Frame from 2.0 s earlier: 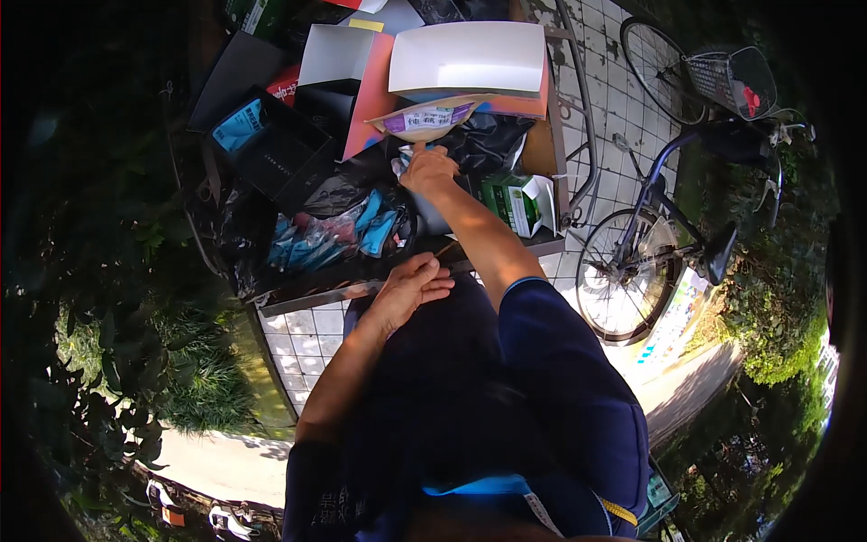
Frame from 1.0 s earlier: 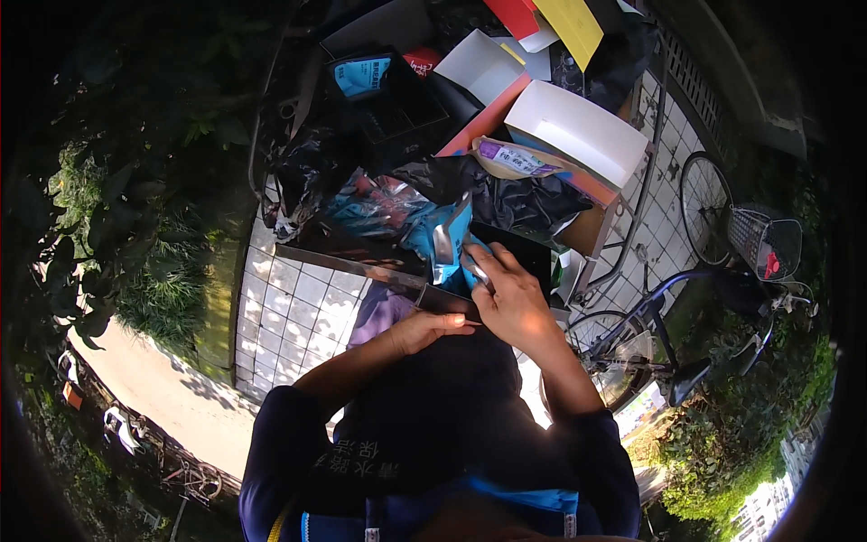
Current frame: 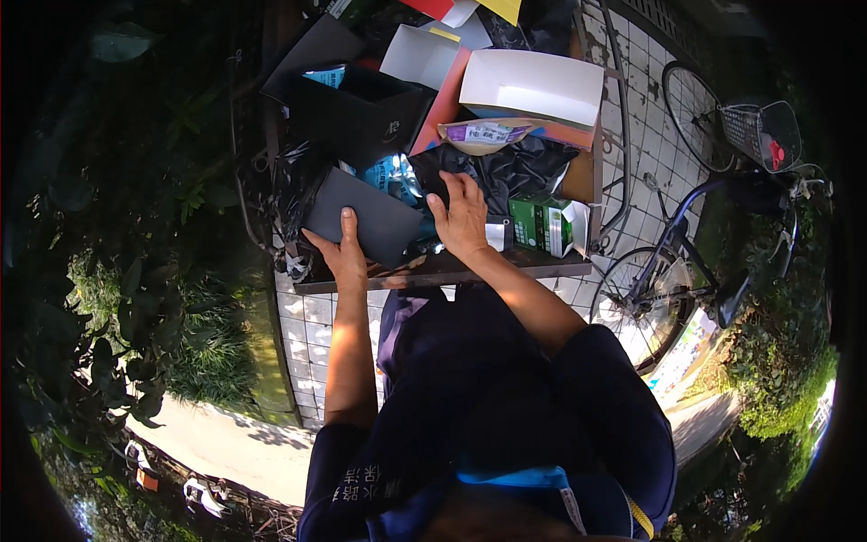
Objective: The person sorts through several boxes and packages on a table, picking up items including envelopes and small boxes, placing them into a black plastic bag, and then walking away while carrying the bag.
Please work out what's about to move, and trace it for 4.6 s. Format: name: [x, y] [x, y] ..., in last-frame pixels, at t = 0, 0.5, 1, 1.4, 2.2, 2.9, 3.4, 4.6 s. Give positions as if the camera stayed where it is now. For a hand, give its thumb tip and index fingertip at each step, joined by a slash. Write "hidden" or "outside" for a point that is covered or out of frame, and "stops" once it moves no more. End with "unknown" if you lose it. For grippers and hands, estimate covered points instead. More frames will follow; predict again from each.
black cardboard box: [363, 217] [361, 212] [367, 228] [382, 227] [323, 221] [367, 7] stops
black plastic bag: [305, 183] [336, 179] [461, 225] [467, 233] [438, 238] [394, 223] [403, 231] [346, 210]
green and white carton: [547, 226] [547, 226] [547, 226] [547, 226] [547, 226] [547, 226] [555, 230] [481, 222]
left hand: [349, 209]/[307, 229] [355, 216]/[313, 206] [377, 221]/[280, 211] [420, 238]/[339, 192] [308, 222]/[266, 191] [439, 266]/[435, 250] [464, 308]/[457, 292] [456, 260]/[403, 223]
right hand: [431, 197]/[446, 175] [457, 207]/[464, 209] [447, 250]/[453, 261] [444, 255]/[447, 264] [447, 252]/[448, 260] [442, 265]/[445, 268] [571, 229]/[588, 210] [476, 262]/[468, 239]

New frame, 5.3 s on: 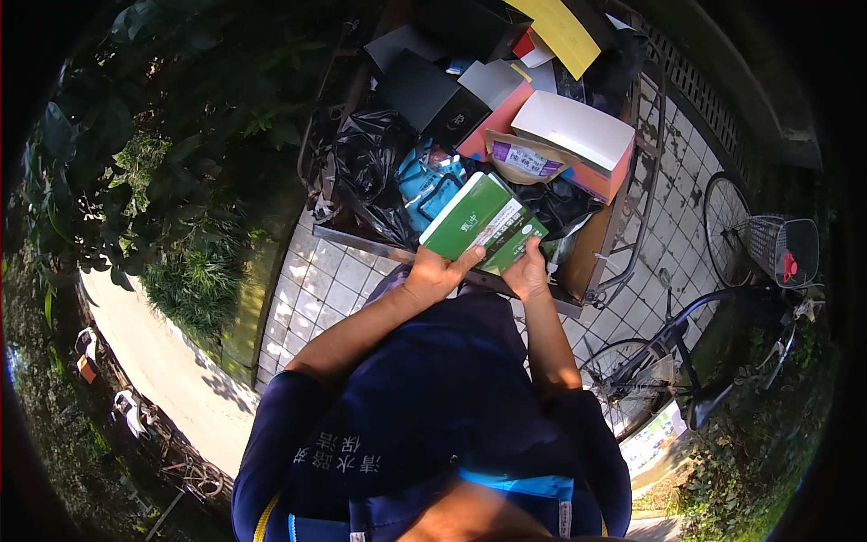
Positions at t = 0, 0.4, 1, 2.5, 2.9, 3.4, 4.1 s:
black plastic bag: [386, 169] [375, 174] [366, 181] [390, 191] [404, 180] [428, 175] [388, 161]
green and white carton: [482, 226] [475, 185] [463, 190] [552, 233] [568, 238] [536, 248] [538, 243]
left hand: [482, 251]/[480, 232] [433, 262]/[422, 219] [330, 132]/[346, 132] [355, 168]/[366, 152] [457, 276]/[425, 240] [402, 183]/[402, 196] [231, 117]/[243, 138]
right hand: [536, 234]/[506, 219] [525, 191]/[506, 184] [491, 199]/[505, 187] [590, 239]/[589, 236] [591, 246]/[596, 254] [549, 247]/[564, 260] [558, 250]/[594, 236]

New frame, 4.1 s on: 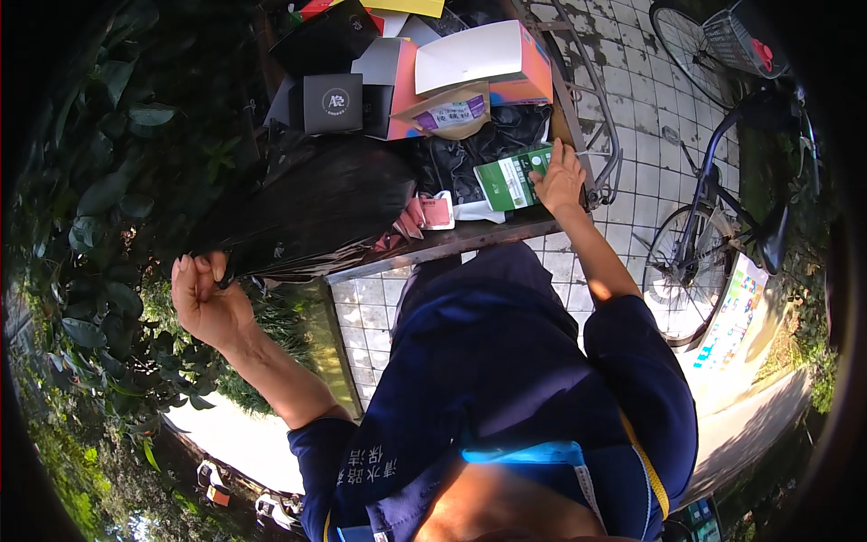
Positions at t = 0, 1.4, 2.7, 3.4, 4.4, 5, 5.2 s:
black plastic bag: [318, 203] [401, 182] [467, 146] [465, 163] [476, 164] [461, 170] [456, 168]
green and white carton: [516, 178] [554, 200] stops
bunch of pink foil packets: hidden [305, 251] [377, 232] [374, 219] [480, 163] [500, 202] [516, 158]
left hand: [178, 262]/[192, 269] [511, 140]/[497, 162] [369, 217]/[363, 228] [376, 218]/[359, 213] [467, 190]/[487, 165] [489, 215]/[511, 200] [504, 159]/[511, 124]
right hand: [538, 172]/[561, 139] [525, 160]/[520, 156] [708, 61]/[653, 41] [698, 104]/[649, 83] [616, 110]/[566, 89] [673, 100]/[616, 76] [664, 81]/[607, 64]

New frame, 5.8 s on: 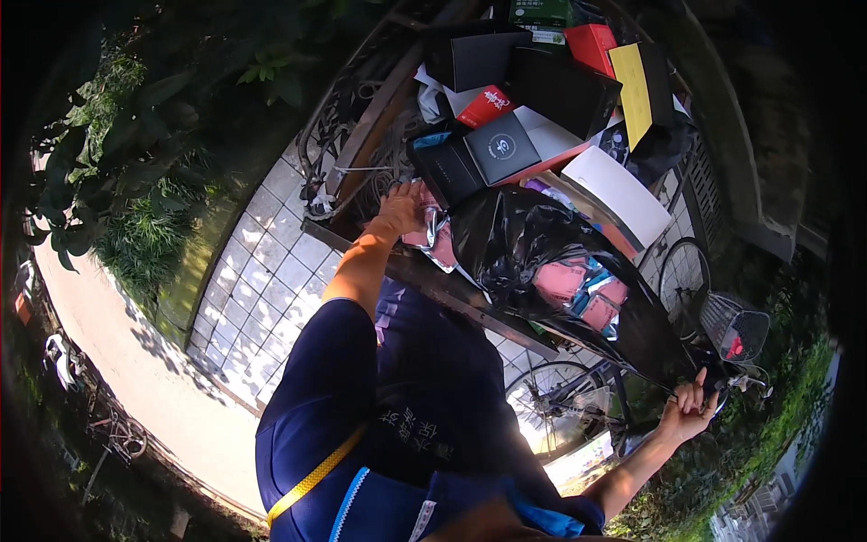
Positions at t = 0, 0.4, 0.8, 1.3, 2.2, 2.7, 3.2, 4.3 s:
black plastic bag: [555, 271] [554, 274] [554, 276] [556, 278] [552, 275] [550, 279] [575, 277] [539, 278]
bunch of pink foil packets: [432, 230] [435, 231] [441, 233] [442, 226] [421, 226] [405, 226] [593, 318] [583, 294]
left hand: [426, 223]/[414, 180] [433, 241]/[427, 195] [450, 239]/[436, 224] [453, 266]/[464, 235] [446, 268]/[462, 255] [407, 230]/[404, 220] [579, 340]/[587, 308] [403, 215]/[404, 207]
right hand: [718, 393]/[705, 367] [714, 394]/[702, 370] [712, 386]/[701, 365] [711, 384]/[698, 364] [706, 380]/[696, 362] [705, 370]/[696, 352] [701, 367]/[693, 347] [696, 361]/[688, 347]

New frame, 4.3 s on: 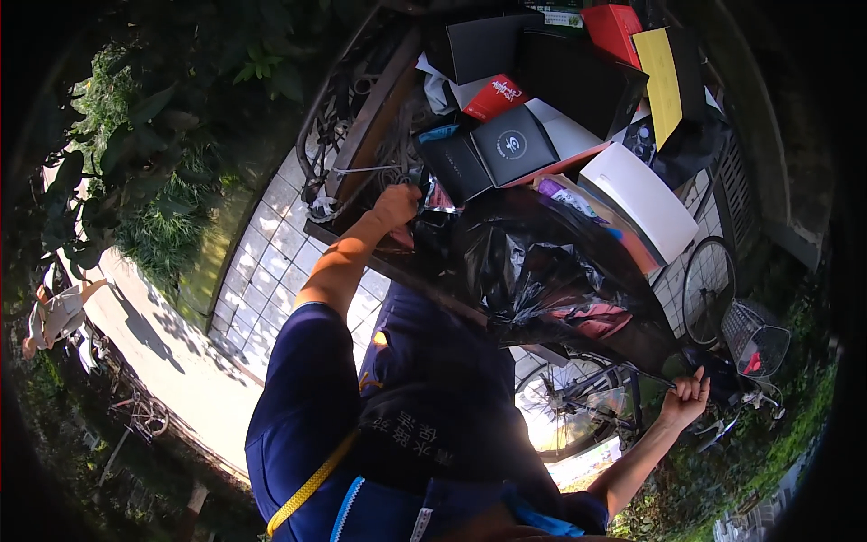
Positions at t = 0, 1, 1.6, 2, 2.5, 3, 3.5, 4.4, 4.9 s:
black plastic bag: [555, 278] [554, 276] [607, 319] [559, 284] [557, 294] [570, 281] [612, 334] [577, 457] [376, 463]
bunch of pink foil packets: [402, 236] [427, 225] [529, 270] [592, 306] stops
small black box with round logo: [454, 164] [454, 164] [454, 164] [454, 164] [430, 180] [424, 181] [611, 333] stops
blue and white foil packets: [436, 134] [436, 134] [436, 134] [454, 130] [423, 154] [424, 151] [616, 298] [626, 440] hidden
left hand: [414, 210]/[416, 202] [416, 225]/[401, 220] [508, 303]/[520, 289] [446, 123]/[448, 110] [437, 147]/[421, 148] [415, 131]/[419, 137] [602, 290]/[598, 248] [424, 405]/[432, 385] [73, 483]/[57, 452]
right hand: [709, 380]/[703, 364] [712, 372]/[707, 358] [715, 397]/[711, 348] [699, 395]/[702, 369] [694, 396]/[699, 366] [695, 384]/[693, 356] [707, 383]/[711, 339] [712, 476]/[714, 393] unknown

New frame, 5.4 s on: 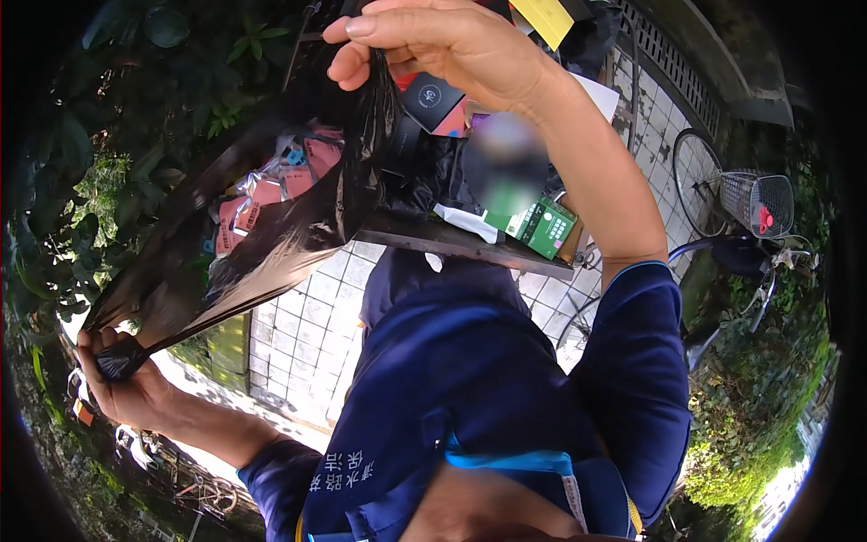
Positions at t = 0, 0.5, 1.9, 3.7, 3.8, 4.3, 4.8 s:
black plastic bag: [264, 217] [336, 171] [292, 210] [269, 201] [278, 219] [320, 203] [389, 251]
kraft paper pouch with purple label: [507, 119] [507, 119] [479, 190] [303, 280] [310, 248] [323, 273] [406, 379]
left hand: [83, 366]/[82, 333] [145, 272]/[170, 197] [133, 280]/[138, 232] [171, 317]/[200, 185] [180, 312]/[210, 188] [173, 286]/[189, 206] [159, 380]/[178, 205]
right hand: [348, 22]/[345, 53] [206, 318]/[201, 198] [496, 196]/[516, 198] [336, 203]/[322, 208] [343, 197]/[338, 207] [342, 304]/[307, 272] [320, 312]/[328, 299]

